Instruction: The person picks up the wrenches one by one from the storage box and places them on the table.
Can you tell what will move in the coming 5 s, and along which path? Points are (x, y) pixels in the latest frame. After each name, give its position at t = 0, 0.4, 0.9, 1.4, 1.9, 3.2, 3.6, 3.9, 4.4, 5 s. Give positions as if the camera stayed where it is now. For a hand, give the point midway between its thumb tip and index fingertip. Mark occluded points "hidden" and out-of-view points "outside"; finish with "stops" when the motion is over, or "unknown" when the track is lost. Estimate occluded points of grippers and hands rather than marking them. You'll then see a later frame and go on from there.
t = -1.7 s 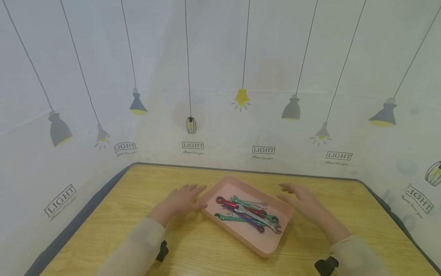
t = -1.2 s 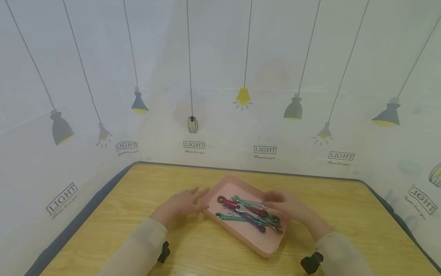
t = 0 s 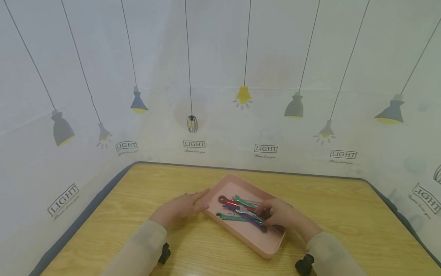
silver open-end wrench: (259, 219) (258, 218) (258, 217) (257, 217) (259, 215) (266, 205) (276, 197) (287, 191) (300, 195) (302, 203)
right hand: (257, 215) (257, 217) (257, 215) (257, 213) (256, 212) (264, 200) (273, 194) (283, 189) (296, 191) (298, 197)

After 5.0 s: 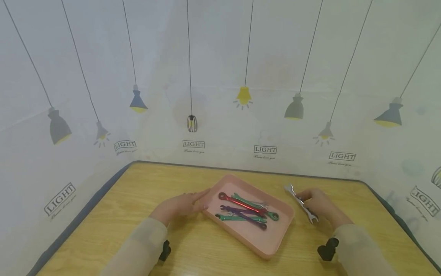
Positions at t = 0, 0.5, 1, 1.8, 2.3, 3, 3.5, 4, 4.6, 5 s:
dark combination wrench: (244, 217) (244, 217) (244, 217) (244, 217) (244, 217) (244, 217) (243, 217) (244, 216) (245, 214) (264, 209)
right hand: (297, 199) (298, 199) (298, 199) (280, 194) (256, 202) (244, 216) (245, 217) (249, 216) (250, 212) (263, 207)

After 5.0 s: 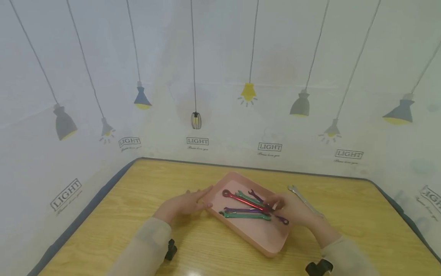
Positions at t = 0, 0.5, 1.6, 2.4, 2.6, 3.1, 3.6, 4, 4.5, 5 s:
dark combination wrench: (268, 207) (293, 202) (317, 202) stops
right hand: (267, 205) (290, 200) (314, 199) (313, 198) (312, 197) (309, 194) (293, 190) (275, 191) (258, 199) (245, 211)

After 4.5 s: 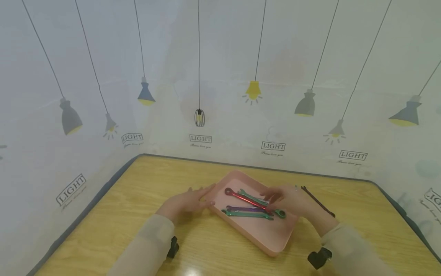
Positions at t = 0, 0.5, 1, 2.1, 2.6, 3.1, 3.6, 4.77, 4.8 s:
green combination wrench: (247, 215) (247, 215) (247, 215) (251, 222) (252, 219) (258, 215) (273, 204) (321, 200) (322, 200)
right hand: (262, 198) (248, 210) (248, 212) (249, 219) (250, 216) (255, 210) (269, 200) (315, 196) (315, 196)

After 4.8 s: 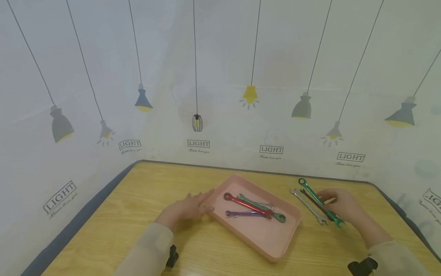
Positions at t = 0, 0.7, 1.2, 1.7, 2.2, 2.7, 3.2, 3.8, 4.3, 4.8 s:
green combination wrench: (321, 202) (330, 205) stops
right hand: (314, 198) (324, 198) (324, 199) (324, 198) (323, 195) (314, 196) (294, 192) (272, 194) (260, 195) (252, 188)

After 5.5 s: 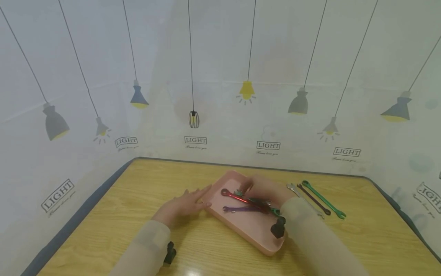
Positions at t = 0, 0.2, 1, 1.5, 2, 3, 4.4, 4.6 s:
red combination wrench: (246, 201) (246, 201) (246, 203) (246, 203) (246, 203) (249, 200) (281, 191) (294, 192)
right hand: (241, 192) (241, 195) (240, 197) (240, 199) (239, 200) (242, 195) (272, 185) (284, 186)

